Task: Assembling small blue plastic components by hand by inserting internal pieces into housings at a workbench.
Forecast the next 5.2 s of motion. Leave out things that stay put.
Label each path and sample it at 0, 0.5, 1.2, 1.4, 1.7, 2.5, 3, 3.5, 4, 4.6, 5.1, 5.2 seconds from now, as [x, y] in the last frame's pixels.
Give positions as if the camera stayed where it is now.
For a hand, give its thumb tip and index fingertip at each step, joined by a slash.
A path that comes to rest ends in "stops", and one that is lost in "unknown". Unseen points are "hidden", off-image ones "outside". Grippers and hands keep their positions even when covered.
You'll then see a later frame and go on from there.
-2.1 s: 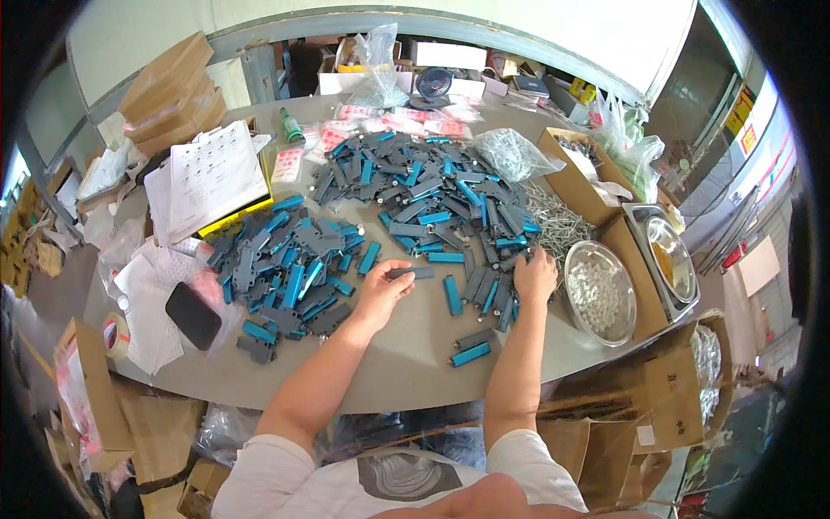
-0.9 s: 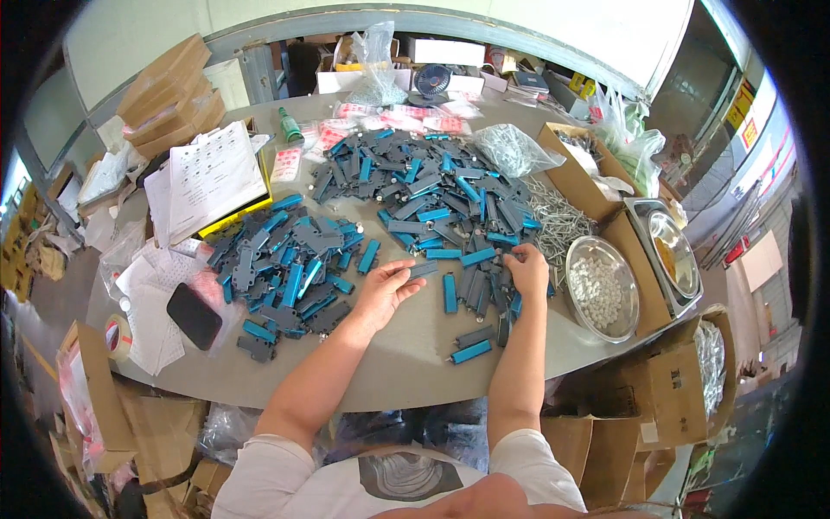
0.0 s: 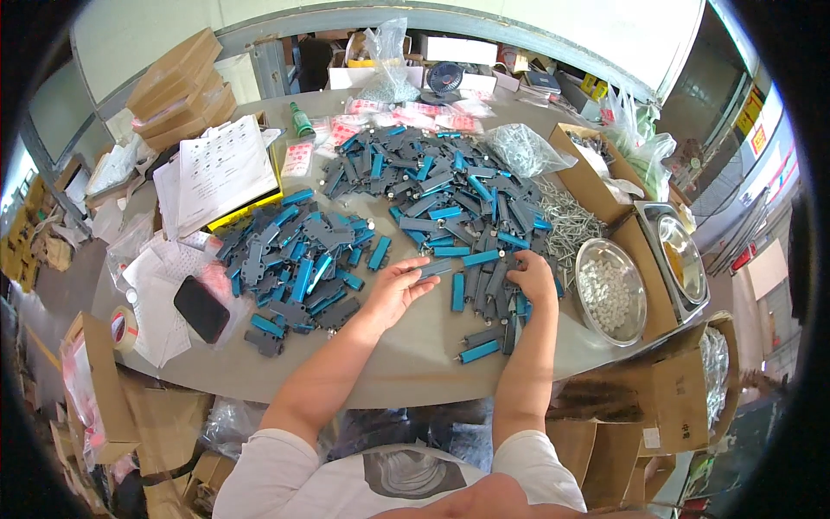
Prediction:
gray plastic cover plate: [514, 263] [458, 263] [433, 272] [431, 269] [425, 266] hidden hidden hidden hidden hidden hidden hidden
gray and blue plastic housing: hidden hidden hidden hidden hidden hidden [478, 256] [418, 260] [419, 267] [408, 257] [366, 236] hidden
gray plastic cover plate: hidden hidden hidden hidden hidden hidden [503, 239] [436, 250] [416, 254] [412, 256] [367, 233] hidden
left hand: [418, 270]/[427, 262] [421, 281]/[433, 268] [415, 269]/[427, 263] [419, 270]/[428, 261] [411, 263]/[422, 258] [362, 242]/[330, 234] [465, 267]/[467, 257] [424, 270]/[424, 240] [423, 264]/[420, 243] [399, 247]/[411, 242] [367, 233]/[378, 235] [329, 223]/[341, 221]
right hand: [511, 278]/[519, 258] [457, 262]/[453, 258] [442, 268]/[444, 266] [439, 268]/[446, 262] [440, 260]/[451, 260] [511, 275]/[519, 262] [514, 247]/[517, 242] [449, 256]/[448, 262] [426, 273]/[426, 275] [418, 270]/[432, 274] [467, 248]/[482, 256] [484, 259]/[503, 258]

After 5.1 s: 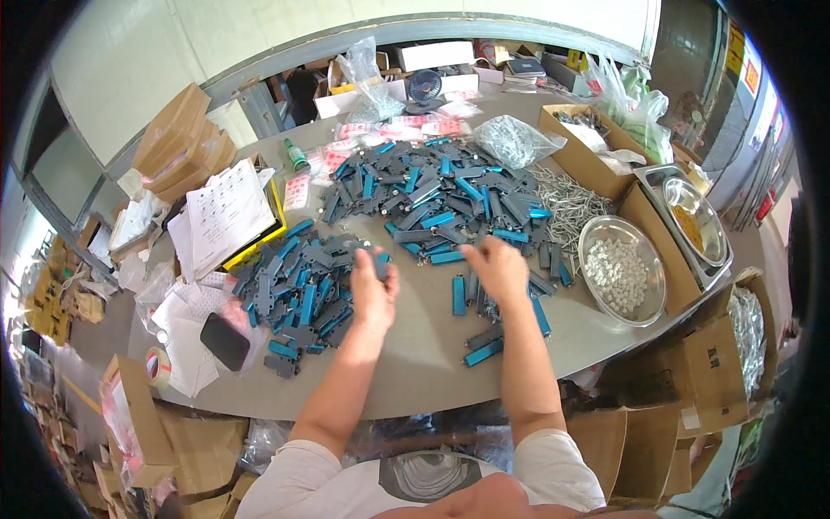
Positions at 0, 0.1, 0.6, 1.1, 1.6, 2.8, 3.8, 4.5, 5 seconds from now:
gray and blue plastic housing: hidden hidden [436, 278] [426, 268] [440, 267] [428, 282] [405, 252] [426, 273] [421, 271]
gray plastic cover plate: hidden hidden hidden hidden hidden [437, 267] [432, 313] [432, 272] [426, 268]
left hand: [364, 252]/[377, 252] [327, 248]/[338, 244] [436, 278]/[436, 268] [423, 273]/[416, 260] [421, 267]/[427, 264] [423, 276]/[431, 260] [391, 261]/[394, 249] [417, 272]/[423, 262] [408, 266]/[412, 258]
right hand: [464, 250]/[483, 256] [485, 259]/[507, 254] [448, 260]/[447, 269] [535, 250]/[541, 234] [541, 241]/[548, 228] [449, 250]/[461, 251] [450, 319]/[445, 304] [438, 276]/[442, 263] [441, 264]/[447, 271]

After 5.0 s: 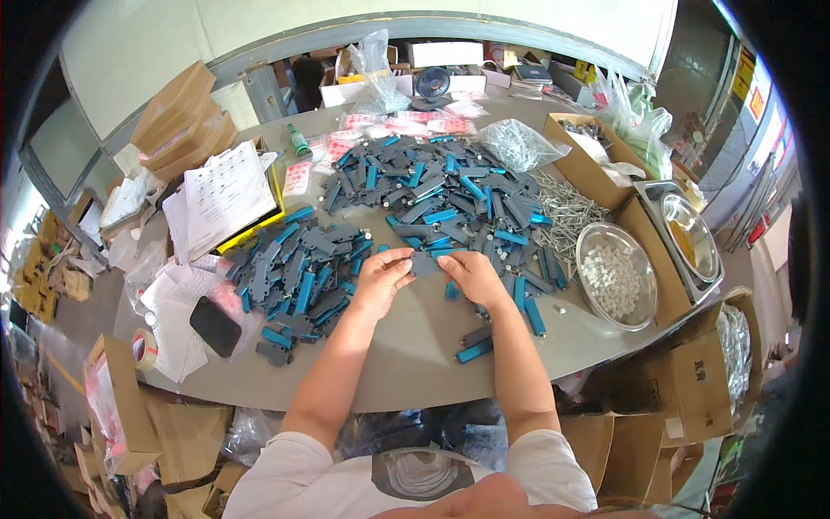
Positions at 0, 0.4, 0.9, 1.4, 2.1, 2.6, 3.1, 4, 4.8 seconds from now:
gray and blue plastic housing: hidden hidden hidden hidden [430, 272] [433, 273] [431, 271] [421, 264] [390, 257]
gray plastic cover plate: hidden hidden hidden hidden hidden hidden [534, 240] [435, 253] [424, 277]
left hand: [407, 260]/[411, 252] [407, 256]/[413, 255] [406, 253]/[412, 255] [367, 240]/[342, 228] [420, 264]/[427, 262] [432, 273]/[430, 259] [430, 272]/[428, 260] [427, 270]/[425, 252] [365, 244]/[388, 244]
right hand: [441, 260]/[446, 268] [440, 257]/[450, 265] [440, 253]/[447, 264] [480, 256]/[497, 245] [533, 252]/[547, 252] [517, 247]/[539, 244] [526, 250]/[535, 237] [447, 258]/[453, 240] [430, 285]/[427, 259]

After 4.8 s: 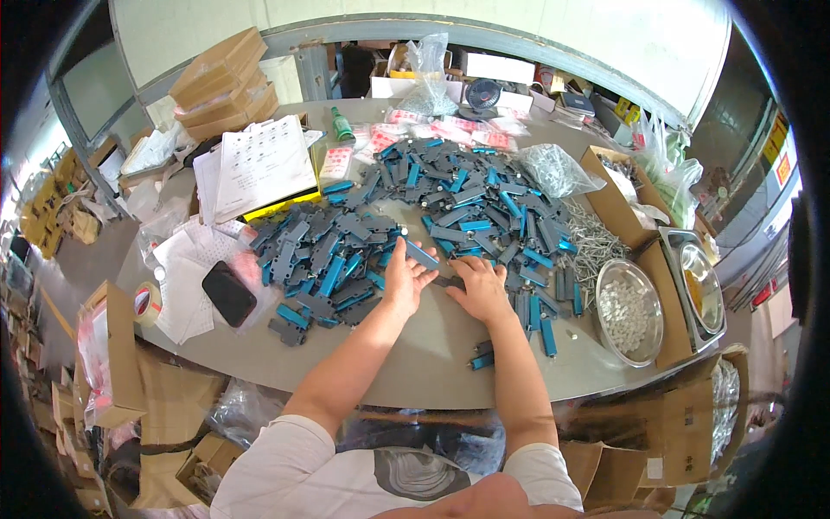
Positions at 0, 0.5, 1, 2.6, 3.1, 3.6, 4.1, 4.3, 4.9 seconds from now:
gray and blue plastic housing: [420, 256] [418, 250] [442, 270] hidden hidden hidden hidden hidden hidden
gray plastic cover plate: [449, 282] [450, 270] [452, 256] hidden hidden hidden hidden hidden hidden
gray and blue plastic housing: [484, 346] [484, 346] [484, 346] [484, 346] [484, 346] [481, 347] [467, 325] [480, 320] [489, 331]
gray plastic cover plate: hidden hidden hidden hidden hidden [576, 306] [493, 342] [493, 333] [495, 336]
left hand: [398, 239]/[419, 243] [399, 238]/[414, 235] [427, 253]/[452, 260] [401, 236]/[407, 230] [470, 361]/[479, 338] [450, 353]/[476, 334] [454, 329]/[469, 313] [479, 315]/[485, 311] [478, 329]/[487, 320]
right hand: [453, 291]/[455, 264] [455, 285]/[453, 283] [462, 264]/[468, 262] [560, 297]/[561, 291] [552, 328]/[562, 316] [568, 319]/[575, 321] [501, 347]/[501, 348] [505, 339]/[504, 342] [508, 339]/[508, 340]

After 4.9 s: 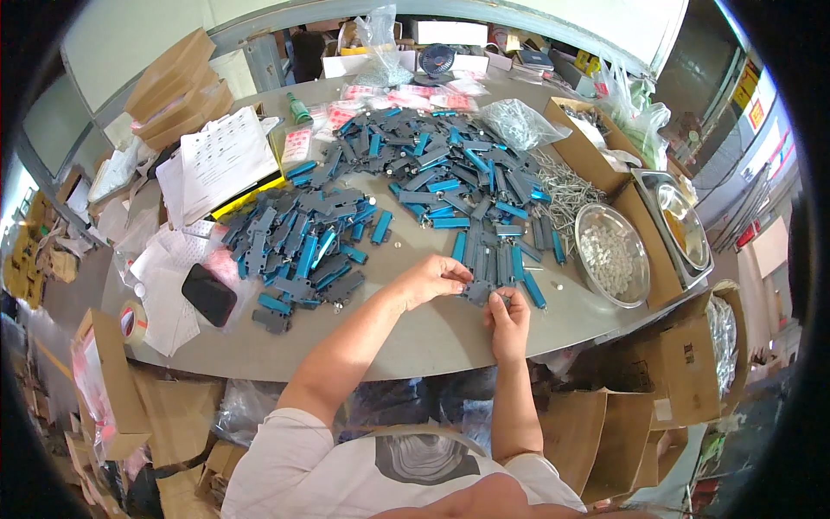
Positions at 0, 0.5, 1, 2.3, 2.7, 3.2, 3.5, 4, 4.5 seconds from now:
gray and blue plastic housing: hidden hidden hidden [456, 248] [444, 258] [443, 259] [428, 249] [422, 241] [422, 232]
gray plastic cover plate: hidden hidden hidden hidden hidden [485, 209] [448, 227] [423, 232] [424, 227]
left hand: [461, 288]/[470, 279] [467, 264]/[474, 274] [468, 281]/[470, 272] [451, 248]/[442, 237] [445, 246]/[447, 242] [440, 240]/[446, 237] [412, 223]/[438, 228] [400, 220]/[429, 225] [415, 221]/[422, 216]
right hand: [494, 295]/[494, 296] [489, 294]/[488, 295] [486, 291]/[492, 295] [472, 278]/[479, 275] [489, 232]/[498, 229] [485, 227]/[486, 216] [450, 230]/[457, 218] [432, 230]/[437, 238] [427, 238]/[440, 246]

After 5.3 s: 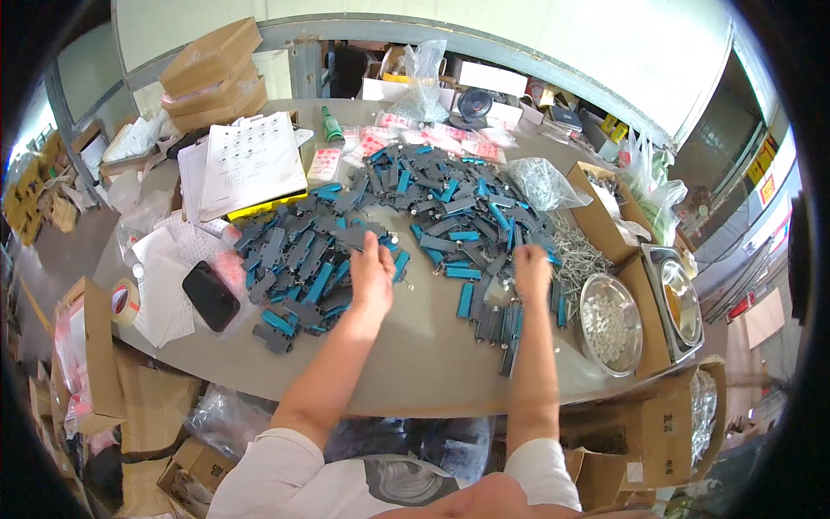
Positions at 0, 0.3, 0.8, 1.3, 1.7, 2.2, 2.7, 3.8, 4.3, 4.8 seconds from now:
gray and blue plastic housing: hidden hidden [462, 295] [453, 310] [449, 301] [453, 291] [458, 294] hidden hidden hidden
gray plastic cover plate: hidden hidden [530, 264] [488, 278] [458, 287] [456, 285] [463, 289] hidden hidden hidden
gray and blue plastic housing: [466, 300] [466, 300] [466, 300] [466, 300] [466, 300] [466, 300] [466, 300] [466, 300] [411, 291] [440, 286]
left hand: [367, 235]/[376, 238] [428, 258]/[430, 248] [459, 318]/[466, 303] [443, 320]/[439, 310] [443, 283]/[457, 287] [450, 285]/[464, 287] [453, 291]/[465, 287] [339, 223]/[308, 228] [419, 302]/[412, 282] [439, 280]/[444, 269]
right hand: [518, 249]/[522, 251] [531, 248]/[546, 238] [520, 267]/[527, 260] [475, 285]/[482, 271] [462, 288]/[472, 271] [467, 284]/[480, 271] [476, 276]/[481, 271] [485, 272]/[494, 287] [479, 281]/[484, 286] [533, 268]/[534, 258]

